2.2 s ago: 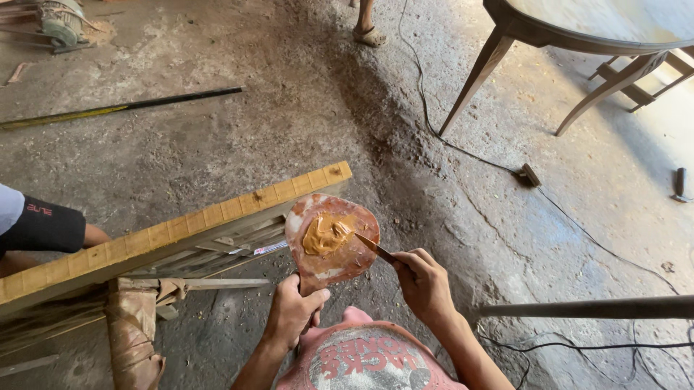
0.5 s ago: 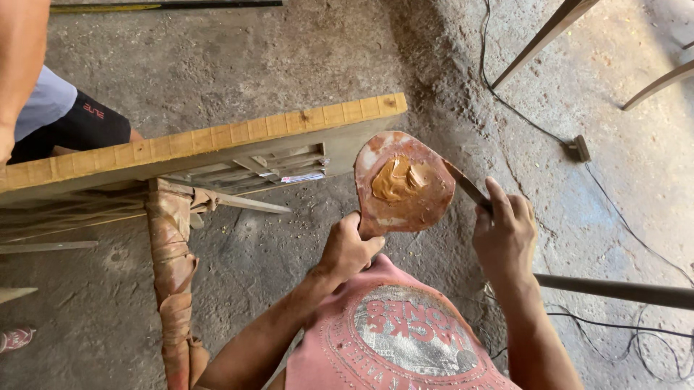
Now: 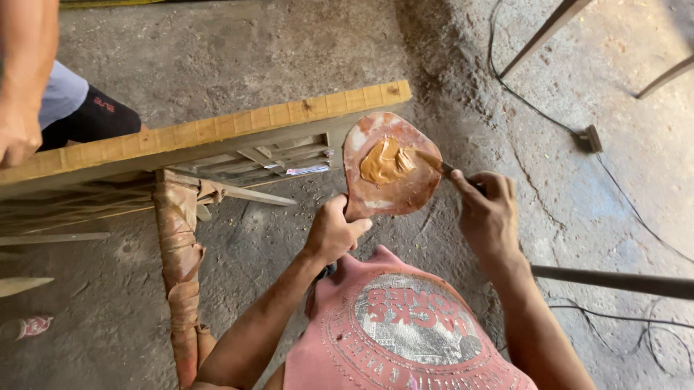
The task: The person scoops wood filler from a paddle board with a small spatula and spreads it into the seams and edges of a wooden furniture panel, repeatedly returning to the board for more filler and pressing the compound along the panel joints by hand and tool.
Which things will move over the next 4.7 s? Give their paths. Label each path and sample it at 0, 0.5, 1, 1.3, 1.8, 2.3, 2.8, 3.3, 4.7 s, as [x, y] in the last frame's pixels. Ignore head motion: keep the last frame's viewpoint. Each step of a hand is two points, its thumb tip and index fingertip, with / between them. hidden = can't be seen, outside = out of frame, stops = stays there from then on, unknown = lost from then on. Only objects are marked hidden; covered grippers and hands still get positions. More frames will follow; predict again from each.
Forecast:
paddle board with orange wood filler: [390, 167] [389, 166] [379, 172] [378, 177] [369, 208] [366, 235] [373, 301] [358, 222] [351, 214]
small spatula with dark handle: [448, 171] [423, 191] [411, 194] [396, 210] [404, 236] [390, 241] [384, 279] [375, 220] [389, 85]
left hand: [369, 220]/[360, 216] [371, 222]/[362, 219] [366, 228]/[354, 226] [365, 232]/[353, 232] [362, 260]/[350, 259] [370, 261]/[359, 258] [378, 327]/[371, 323] [361, 242]/[361, 244] [314, 27]/outside
right hand: [463, 190]/[451, 176] [438, 203]/[428, 191] [427, 205]/[414, 196] [414, 219]/[399, 208] [421, 242]/[414, 233] [396, 240]/[393, 235] [389, 277]/[386, 270] [379, 222]/[378, 220] [404, 88]/[393, 91]

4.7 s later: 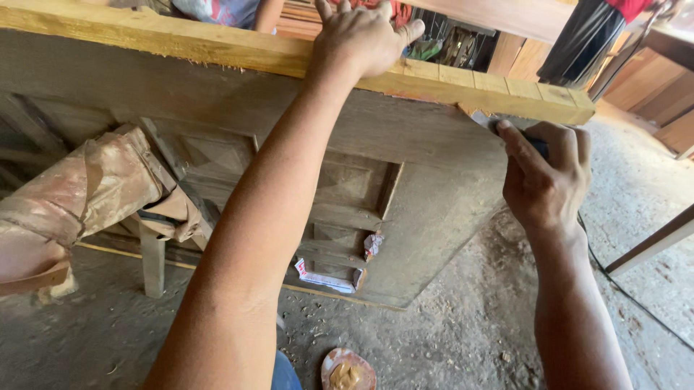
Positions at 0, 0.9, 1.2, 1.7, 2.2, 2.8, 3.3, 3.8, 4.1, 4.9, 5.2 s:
small spatula with dark handle: [494, 125] [480, 123] [480, 115] [508, 117] [534, 123] [509, 144] [457, 153] [536, 130] [537, 130] [576, 138] [566, 132]
left hand: [421, 16]/outside [422, 22]/[388, 2] [424, 22]/[386, 1] [422, 25]/[389, 8] [419, 32]/[393, 29] [414, 29]/[389, 36] [412, 29]/[391, 35] [409, 33]/[393, 30] [407, 31]/[392, 29] [466, 116]/[428, 59] [459, 113]/[430, 37]
right hand: [516, 138]/[501, 128] [503, 127]/[486, 125] [498, 127]/[480, 122] [525, 130]/[509, 125] [556, 134]/[536, 125] [512, 160]/[510, 144] [485, 165]/[477, 156] [563, 143]/[547, 132] [566, 135]/[540, 129] [596, 153]/[585, 148] [596, 140]/[578, 137]

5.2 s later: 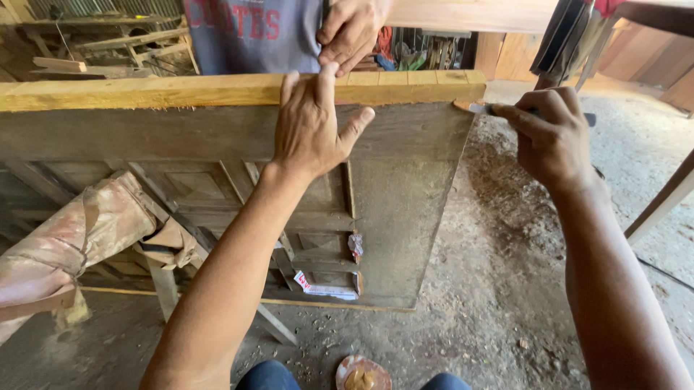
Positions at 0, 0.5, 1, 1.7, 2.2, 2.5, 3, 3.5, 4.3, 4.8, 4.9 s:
small spatula with dark handle: [488, 109] [470, 114] [431, 319] [464, 327] [454, 323] [400, 343] [376, 318] [419, 319] [395, 271] [397, 200] [392, 189]
left hand: [370, 110]/[331, 54] [360, 337]/[354, 319] outside/[348, 389] [387, 366]/[384, 348] outside outside/[348, 384] outside outside/[328, 389] [242, 242]/[220, 223] [253, 142]/[193, 70] [254, 142]/[195, 72]
right hand: [516, 111]/[499, 112] [498, 127]/[479, 124] [439, 319]/[434, 313] [468, 331]/[465, 326] [452, 332]/[449, 326] [410, 344]/[407, 343] [380, 323]/[384, 323] [419, 321]/[419, 319] [403, 282]/[399, 269] [407, 212]/[403, 202] [404, 199]/[401, 191]

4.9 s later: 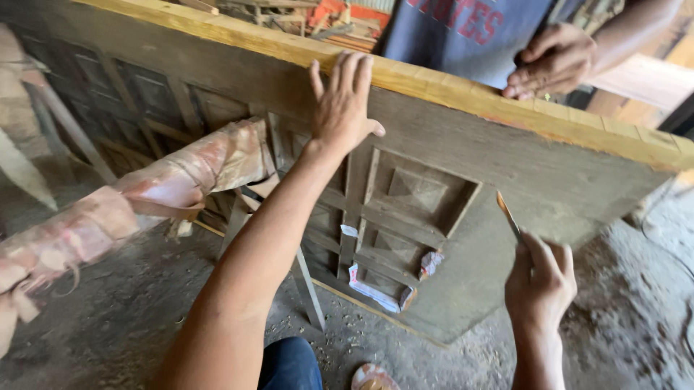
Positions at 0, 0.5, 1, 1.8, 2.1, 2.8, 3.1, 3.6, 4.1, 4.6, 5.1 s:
small spatula with dark handle: [515, 230] [532, 199] [504, 206] [495, 203] [502, 207] [515, 145] [510, 129] [503, 132] [494, 129] [543, 165] [498, 150]
right hand: [525, 245]/[525, 236] [542, 213]/[540, 204] [516, 224]/[513, 216] [508, 219]/[508, 211] [511, 218]/[512, 208] [531, 160]/[520, 149] [539, 154]/[516, 132] [522, 148]/[506, 135] [515, 146]/[498, 134] [539, 176]/[537, 162] [509, 175]/[507, 157]

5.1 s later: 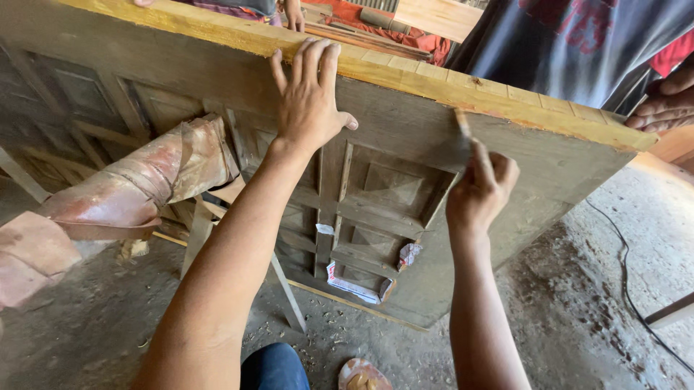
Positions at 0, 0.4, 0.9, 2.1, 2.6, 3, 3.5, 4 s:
paddle board with orange wood filler: [364, 378] [364, 378] [364, 378] [364, 378] outside [396, 359] [318, 314] hidden
small spatula with dark handle: [468, 139] [483, 134] [521, 146] [427, 335] [423, 361] [445, 389] [430, 350] outside
left hand: [357, 126]/[333, 43] [357, 128]/[333, 44] [358, 127]/[334, 44] [339, 264]/[317, 230] outside outside outside unknown
right hand: [480, 164]/[478, 146] [486, 151]/[479, 139] [535, 155]/[527, 143] [433, 341]/[430, 331] [428, 367]/[426, 359] outside [448, 373]/[440, 353] outside

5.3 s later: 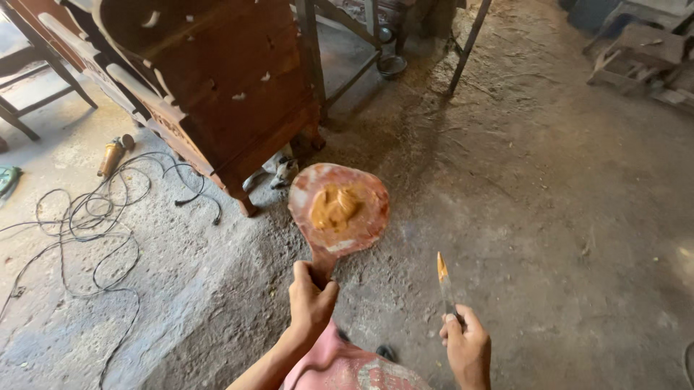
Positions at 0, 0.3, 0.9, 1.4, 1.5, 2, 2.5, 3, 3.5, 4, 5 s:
paddle board with orange wood filler: [338, 210] [316, 131] outside outside outside hidden hidden hidden hidden hidden hidden
small spatula with dark handle: [448, 298] [449, 187] [406, 11] outside outside hidden hidden hidden hidden hidden hidden
left hand: [330, 280]/[316, 273] [330, 197]/[314, 196] [338, 28]/[323, 28] outside outside [293, 85]/[290, 90] [350, 320]/[344, 333] outside outside unknown
right hand: [450, 316]/[446, 312] [452, 202]/[450, 199] [412, 20]/[409, 19] outside outside [283, 75]/[269, 65] [315, 304]/[303, 322] outside outside unknown

